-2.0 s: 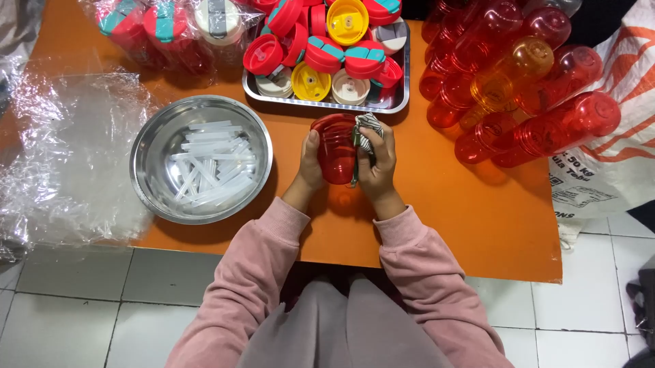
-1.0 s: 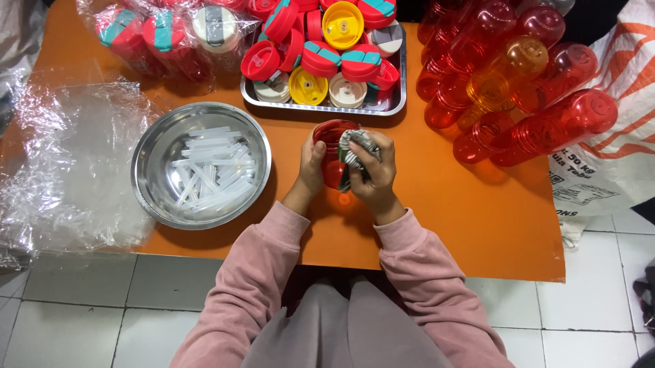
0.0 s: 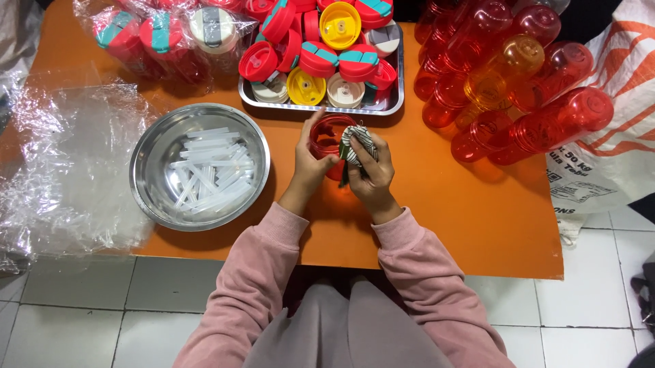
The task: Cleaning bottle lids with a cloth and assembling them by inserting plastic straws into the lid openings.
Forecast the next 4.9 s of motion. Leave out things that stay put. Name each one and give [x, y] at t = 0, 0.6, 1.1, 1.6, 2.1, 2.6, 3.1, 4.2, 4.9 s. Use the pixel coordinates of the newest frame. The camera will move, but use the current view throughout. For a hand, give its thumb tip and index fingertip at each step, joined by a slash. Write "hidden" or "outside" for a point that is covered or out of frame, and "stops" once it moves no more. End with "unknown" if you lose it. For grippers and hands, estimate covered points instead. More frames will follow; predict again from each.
red translucent cup: [332, 143] [328, 144] [336, 144] [334, 147] [314, 148] [316, 138] [314, 138] [329, 134] [398, 146]
green and white patterned cloth: [357, 147] [353, 143] [364, 140] [357, 145] [347, 171] [351, 178] [350, 179] [348, 178] [358, 174]
left hand: [339, 162]/[320, 106] [320, 142]/[316, 108] [331, 150]/[317, 108] [340, 161]/[331, 113] [278, 137]/[323, 115] [274, 137]/[305, 111] [289, 137]/[293, 111] [353, 153]/[315, 108] [324, 131]/[316, 114]
right hand: [354, 155]/[351, 139] [353, 150]/[350, 133] [363, 147]/[360, 127] [363, 147]/[354, 129] [348, 150]/[328, 159] [354, 154]/[345, 168] [336, 157]/[336, 181] [357, 154]/[356, 151] [371, 149]/[365, 148]

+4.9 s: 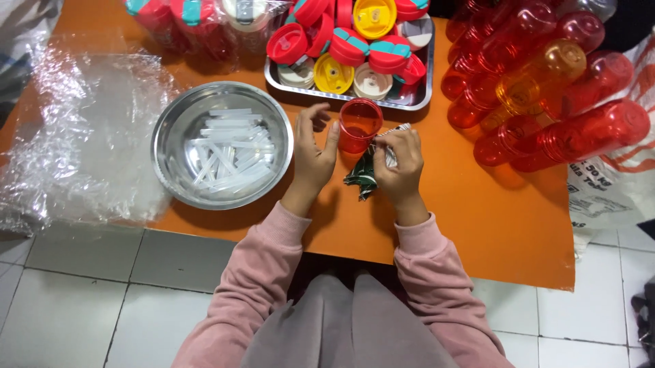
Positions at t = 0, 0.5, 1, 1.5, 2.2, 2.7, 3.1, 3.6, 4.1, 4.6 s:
green and white patterned cloth: [370, 168] [429, 176] [429, 176] [429, 176] [429, 176] [357, 170] [381, 144] [380, 138] [355, 155] [364, 153]
translucent plastic straw: hidden hidden hidden [316, 149] [337, 126] [335, 128] [357, 143] [355, 145] [348, 140] [359, 138]
left hand: [334, 122]/[327, 104] [290, 175]/[286, 153] [299, 176]/[300, 163] [314, 155]/[290, 122] [330, 114]/[346, 112] [327, 115]/[348, 108] [353, 131]/[370, 126] [347, 135]/[355, 109] [336, 133]/[352, 114] [348, 134]/[362, 117]
right hand: [380, 142]/[375, 141] [315, 167]/[309, 153] [315, 175]/[310, 161] [327, 149]/[326, 141] [385, 150]/[411, 117] [359, 166]/[363, 148] [370, 135]/[380, 131] [388, 128]/[393, 127] [351, 161]/[348, 150] [362, 152]/[364, 141]

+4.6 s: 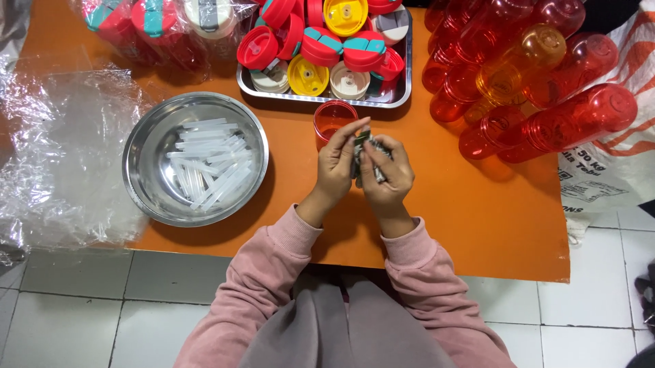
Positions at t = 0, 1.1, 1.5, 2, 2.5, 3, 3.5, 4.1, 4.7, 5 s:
green and white patterned cloth: [368, 157] [405, 153] [400, 155] [409, 150] [412, 150] [360, 187] [355, 181] [364, 150] [385, 138] [368, 152]
translucent plastic straw: [362, 138] [391, 155] [392, 151] [390, 150] [389, 146] [336, 141] [353, 134] [363, 124] [370, 130] [369, 129]
left hand: [351, 133]/[366, 116] [380, 161]/[387, 160] [379, 157]/[383, 159] [379, 158]/[379, 160] [374, 155]/[374, 153] [333, 135]/[336, 110] [355, 148]/[367, 139] [345, 142]/[360, 129] [360, 146]/[370, 130] [358, 145]/[366, 129]
right hand: [366, 152]/[367, 141] [414, 135]/[405, 136] [407, 137]/[398, 139] [406, 141]/[413, 130] [410, 137]/[413, 128] [347, 170]/[348, 168] [347, 158]/[348, 157] [355, 129]/[359, 127] [386, 121]/[395, 110] [367, 130]/[369, 126]

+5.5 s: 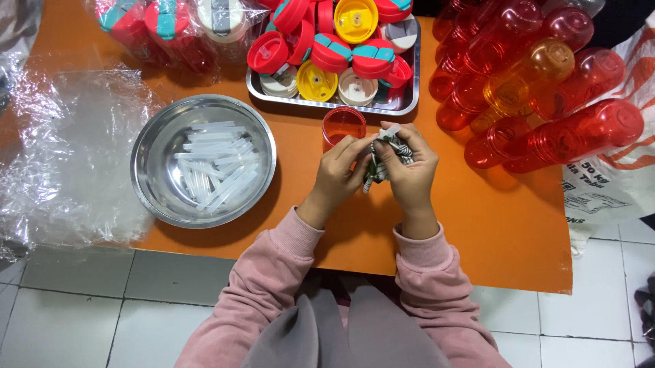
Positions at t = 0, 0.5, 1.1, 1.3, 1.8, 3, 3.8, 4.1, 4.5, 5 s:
green and white patterned cloth: [387, 157] [386, 165] [380, 168] [396, 162] [387, 168] [402, 154] [388, 156] [381, 157] [401, 156] [394, 153]
translucent plastic straw: [381, 138] [385, 144] [399, 136] [397, 143] [392, 145] [396, 141] [393, 136] [394, 135] [387, 133] [395, 140]
left hand: [372, 152]/[376, 136] [373, 155]/[380, 145] [369, 153]/[377, 141] [376, 157]/[383, 147] [363, 153]/[364, 172] [370, 153]/[377, 145] [363, 147]/[374, 139] [363, 145]/[376, 141] [360, 148]/[366, 139] [368, 149]/[374, 149]
right hand: [374, 142]/[384, 128] [375, 148]/[382, 134] [371, 147]/[380, 133] [407, 133]/[411, 123] [390, 141]/[393, 133] [413, 129]/[422, 128] [391, 136]/[400, 135] [378, 139]/[387, 137] [411, 143]/[424, 141] [400, 137]/[409, 135]

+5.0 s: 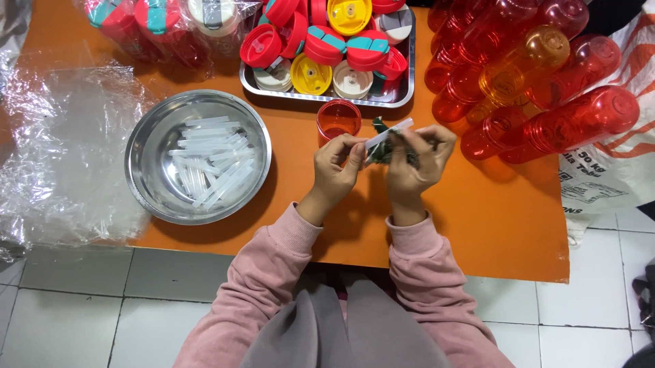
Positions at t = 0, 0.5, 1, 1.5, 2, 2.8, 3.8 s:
red translucent cup: [338, 122] [338, 122] [338, 122] [338, 122] [338, 122] [352, 134] [358, 142]
green and white patterned cloth: [389, 146] [422, 138] [410, 173] [386, 183] [385, 176] [388, 162] [388, 162]
translucent plastic straw: [389, 133] [397, 135] [399, 147] [361, 163] [369, 173] stops
left hand: [361, 143]/[368, 143] [375, 153]/[374, 148] [389, 166]/[386, 157] [362, 176]/[352, 179] [370, 144]/[356, 160] [336, 120]/[335, 113] [351, 72]/[351, 68]
right hand: [394, 130]/[403, 127] [439, 116]/[447, 114] [410, 126]/[406, 127] [373, 142]/[370, 136] [384, 132]/[386, 126] [373, 143]/[366, 117] [392, 81]/[388, 61]

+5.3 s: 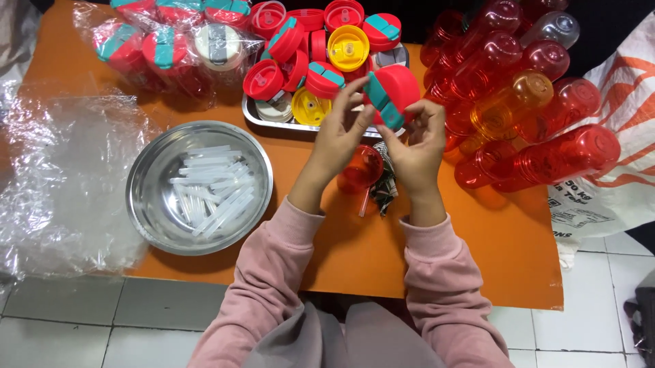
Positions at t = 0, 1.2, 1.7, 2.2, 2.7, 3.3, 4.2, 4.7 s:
green and white patterned cloth: [384, 184] [382, 181] [407, 176] [389, 160] [348, 155] [350, 146] [338, 157] [340, 164]
red lid with teal flap: [391, 97] [321, 132] [343, 148] [336, 145] [323, 139] stops
left hand: [371, 109]/[365, 78] [282, 123]/[323, 113] [309, 136]/[347, 117] [302, 135]/[338, 115] [286, 131]/[324, 112] [297, 139]/[327, 105] [294, 142]/[329, 113] [296, 142]/[326, 112]
right hand: [376, 123]/[409, 107] [388, 175]/[386, 164] [413, 165]/[427, 184] [371, 154]/[399, 158] [363, 159]/[335, 159] [339, 149]/[340, 134] [350, 157]/[338, 152] [349, 166]/[332, 158]

